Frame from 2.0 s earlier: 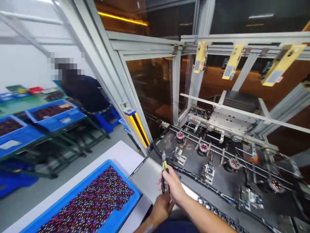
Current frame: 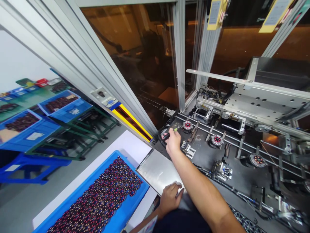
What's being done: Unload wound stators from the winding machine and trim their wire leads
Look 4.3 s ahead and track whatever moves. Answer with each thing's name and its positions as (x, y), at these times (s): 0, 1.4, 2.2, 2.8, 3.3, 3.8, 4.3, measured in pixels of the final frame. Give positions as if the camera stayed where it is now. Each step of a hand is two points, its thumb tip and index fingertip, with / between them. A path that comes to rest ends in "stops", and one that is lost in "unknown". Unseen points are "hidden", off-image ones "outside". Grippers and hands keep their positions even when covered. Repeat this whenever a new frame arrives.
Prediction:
black and green wire cutters: (169, 133) (192, 162) (244, 179) (243, 218) (309, 223) (308, 215) (193, 199)
left hand: (184, 191)/(182, 188) (184, 192)/(183, 192) (184, 193)/(183, 191) (184, 193)/(182, 191) (185, 195)/(183, 192) (185, 195)/(182, 192) (188, 202)/(188, 214)
right hand: (166, 127)/(164, 129) (211, 163)/(202, 164) (263, 182)/(255, 178) outside/(264, 215) outside outside (200, 221)/(196, 208)

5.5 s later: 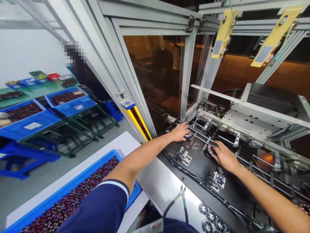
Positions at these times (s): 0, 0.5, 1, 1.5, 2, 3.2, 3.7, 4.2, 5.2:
red wound stator: (187, 135) (186, 134) (174, 148) (157, 169) hidden hidden hidden hidden (159, 177)
red wound stator: (212, 150) (211, 150) (218, 150) (176, 197) (166, 183) stops
copper wound stator: (249, 174) (249, 174) (249, 174) (249, 174) (249, 174) (246, 174) (266, 188) (265, 219) (155, 185)
copper wound stator: (303, 209) (303, 209) (303, 209) (303, 209) (303, 209) (297, 207) (294, 204) (299, 204) (161, 192)
right hand: (212, 154)/(211, 150) (210, 154)/(209, 149) (214, 153)/(216, 155) (173, 205)/(171, 203) (220, 209)/(216, 199) (295, 212)/(294, 205) (296, 211)/(295, 206) (296, 205)/(297, 205) (177, 214)/(175, 205)

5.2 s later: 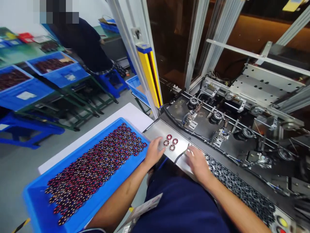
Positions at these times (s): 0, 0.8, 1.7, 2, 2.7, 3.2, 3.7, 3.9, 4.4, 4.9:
bare black stator core: hidden (208, 176) (209, 154) (201, 158) (194, 100) stops
bare black stator core: hidden hidden hidden hidden hidden hidden hidden hidden (212, 164) (200, 170)
left hand: (166, 146)/(164, 139) (201, 168)/(200, 162) (209, 167)/(211, 152) (203, 167)/(207, 148) (169, 137)/(163, 128) (169, 138)/(163, 128) (169, 138)/(164, 128) (170, 137)/(165, 128) (181, 151)/(178, 140) (198, 169)/(196, 162)
right hand: (189, 158)/(187, 153) (208, 177)/(207, 178) (212, 159)/(206, 163) (207, 158)/(203, 164) (193, 101)/(191, 98) (191, 102)/(190, 100) (195, 106)/(193, 101) (197, 105)/(193, 100) (210, 167)/(210, 164) (202, 173)/(202, 170)

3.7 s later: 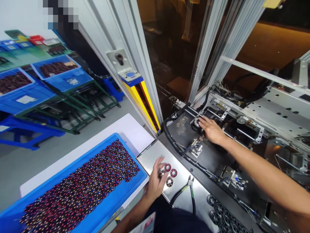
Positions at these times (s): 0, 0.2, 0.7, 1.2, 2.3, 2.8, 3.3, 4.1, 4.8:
bare black stator core: hidden hidden (217, 225) (205, 224) outside (226, 195) (228, 144) stops
left hand: (166, 171)/(160, 158) (166, 171)/(161, 158) (177, 202)/(174, 185) outside/(196, 215) outside/(212, 232) (211, 232)/(213, 203) unknown
right hand: (200, 130)/(197, 124) (202, 130)/(197, 123) (216, 227)/(216, 221) outside/(204, 224) outside (234, 202)/(226, 205) (227, 146)/(225, 143) (224, 143)/(224, 141) outside

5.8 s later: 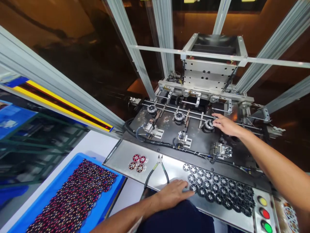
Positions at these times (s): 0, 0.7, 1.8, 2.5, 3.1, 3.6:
bare black stator core: (193, 188) (188, 190) (172, 195) (188, 208) (252, 134) (244, 134)
right hand: (211, 124)/(212, 125) (208, 126)/(207, 124) (182, 200)/(170, 193) (191, 219)/(184, 221) (247, 134)/(245, 138) (245, 135)/(244, 129)

